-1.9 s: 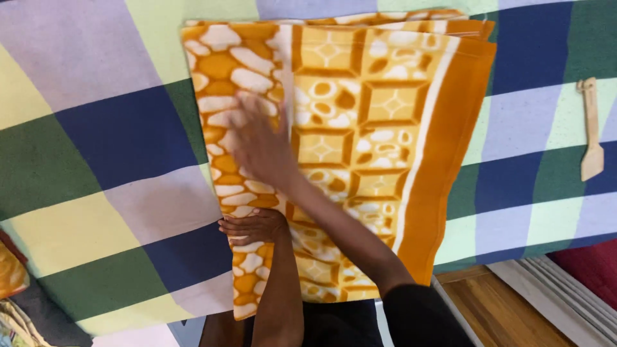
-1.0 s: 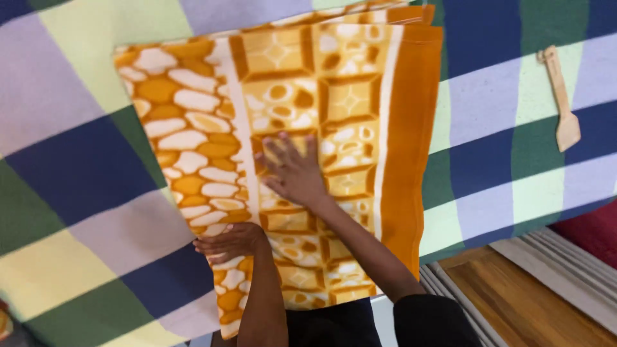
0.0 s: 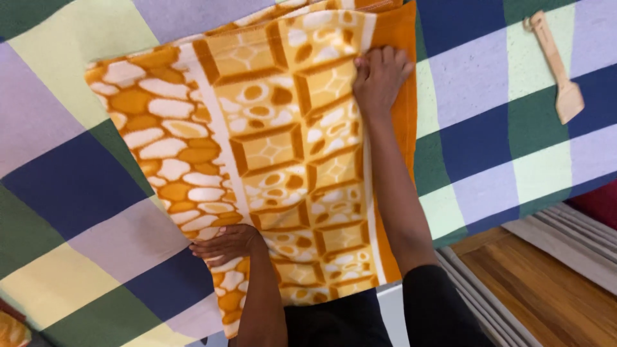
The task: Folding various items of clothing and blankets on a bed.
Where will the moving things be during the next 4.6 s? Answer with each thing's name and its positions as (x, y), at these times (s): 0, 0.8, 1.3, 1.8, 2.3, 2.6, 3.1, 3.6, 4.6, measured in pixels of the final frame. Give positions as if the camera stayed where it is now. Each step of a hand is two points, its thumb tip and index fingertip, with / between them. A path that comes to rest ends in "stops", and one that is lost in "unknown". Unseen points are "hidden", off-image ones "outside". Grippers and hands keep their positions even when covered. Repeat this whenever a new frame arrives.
orange and white pebble-patterned blanket: (278, 156) (278, 156) (278, 156) (278, 156) (293, 157) (296, 165) (325, 226) (291, 242) (281, 175)
left hand: (215, 229)/(193, 240) (218, 229)/(195, 244) (223, 231)/(199, 244) (255, 301)/(236, 290) (249, 290)/(247, 278) (240, 320)/(243, 304) outside outside (214, 275)/(196, 269)
right hand: (360, 51)/(370, 54) (351, 36)/(366, 15) (373, 159)/(396, 140) (351, 271)/(365, 253) (360, 248)/(350, 235) (392, 243)/(384, 231) outside/(462, 323) (379, 321)/(376, 312) (348, 239)/(352, 234)

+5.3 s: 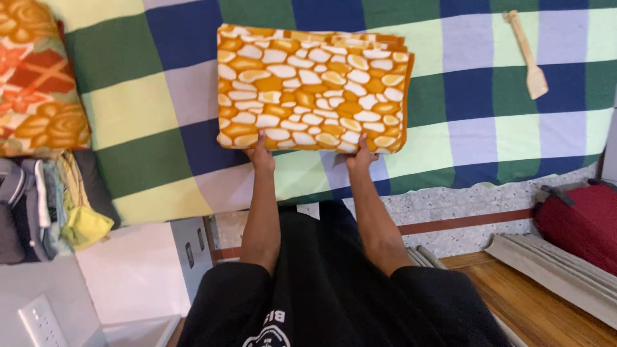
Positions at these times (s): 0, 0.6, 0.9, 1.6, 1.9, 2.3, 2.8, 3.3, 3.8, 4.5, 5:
orange and white pebble-patterned blanket: (313, 91) (306, 153) (304, 157) (253, 171) (226, 196) (213, 190) (45, 51) (59, 43) (22, 33) (17, 51) outside
left hand: (263, 131)/(245, 130) (241, 183)/(233, 175) (248, 190)/(247, 186) (176, 243)/(166, 217) (149, 264)/(147, 242) (122, 229)/(125, 210) outside (30, 107)/(37, 113) (7, 105)/outside outside (2, 93)/outside
right hand: (360, 136)/(378, 144) (375, 187)/(367, 172) (352, 210)/(352, 200) (341, 236)/(330, 194) (300, 226)/(288, 196) (257, 217)/(255, 191) (9, 174)/(6, 148) (130, 144)/(137, 135) (71, 110)/(72, 106) (211, 183)/(215, 180) (86, 158)/(83, 146)

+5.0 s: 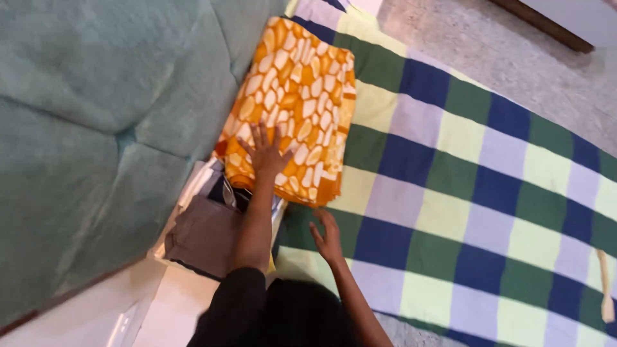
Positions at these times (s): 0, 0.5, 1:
left hand: (293, 153)/(278, 125) (274, 124)/(255, 111) (271, 130)/(252, 118)
right hand: (312, 225)/(316, 215) (268, 118)/(268, 97) (255, 99)/(261, 78)

